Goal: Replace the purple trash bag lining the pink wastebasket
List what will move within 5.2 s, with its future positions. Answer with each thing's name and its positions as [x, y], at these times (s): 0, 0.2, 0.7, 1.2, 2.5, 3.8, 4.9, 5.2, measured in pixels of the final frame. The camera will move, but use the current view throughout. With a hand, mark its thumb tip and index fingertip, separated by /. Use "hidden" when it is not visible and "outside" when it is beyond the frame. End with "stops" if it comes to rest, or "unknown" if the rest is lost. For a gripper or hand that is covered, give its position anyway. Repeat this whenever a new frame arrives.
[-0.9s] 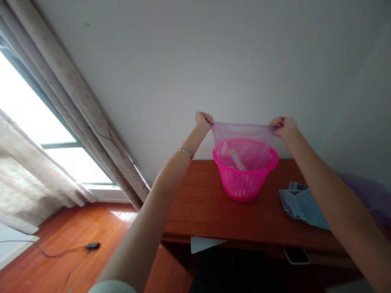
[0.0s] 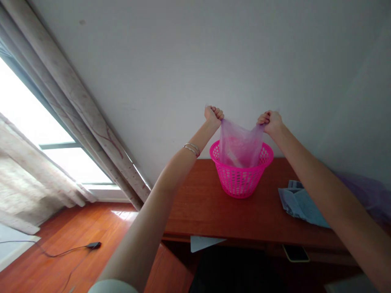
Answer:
filled purple trash bag: [240, 148] [241, 147] [242, 141] [240, 123] [258, 112] [247, 193] [242, 197] [240, 197]
left hand: [214, 105]/[211, 111] [216, 101]/[215, 107] [219, 84]/[219, 91] [206, 50]/[205, 55] outside [196, 88]/[191, 107] [243, 143]/[248, 132] [241, 143]/[248, 127]
right hand: [264, 111]/[269, 115] [261, 113]/[266, 117] [263, 103]/[268, 108] [275, 66]/[275, 69] outside [299, 103]/[299, 115] unknown

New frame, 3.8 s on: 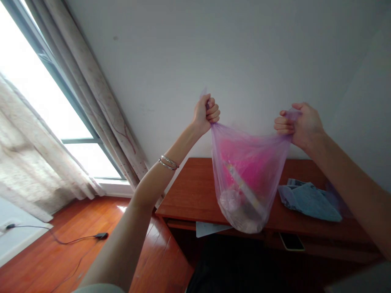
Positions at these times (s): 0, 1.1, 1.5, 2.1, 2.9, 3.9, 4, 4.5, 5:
filled purple trash bag: [248, 177] [244, 184] [242, 184] [242, 184] [244, 185] [243, 187] [242, 187] [242, 187] [242, 191]
left hand: [212, 93]/[207, 107] [245, 137]/[250, 129] [245, 138]/[250, 125] [241, 142]/[245, 123] [237, 137]/[239, 135] [236, 138]/[236, 138] [234, 137]/[235, 138] [226, 140]/[227, 140] [216, 148]/[216, 146]

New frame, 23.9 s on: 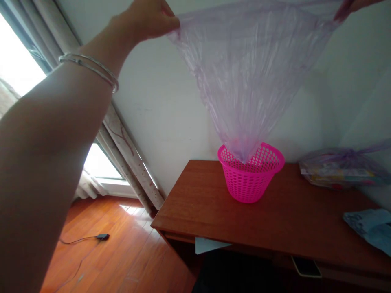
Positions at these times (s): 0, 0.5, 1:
empty purple trash bag: [250, 73] [255, 103] [251, 140]
left hand: [175, 23]/[169, 27] [194, 73]/[188, 79] [196, 132]/[197, 133]

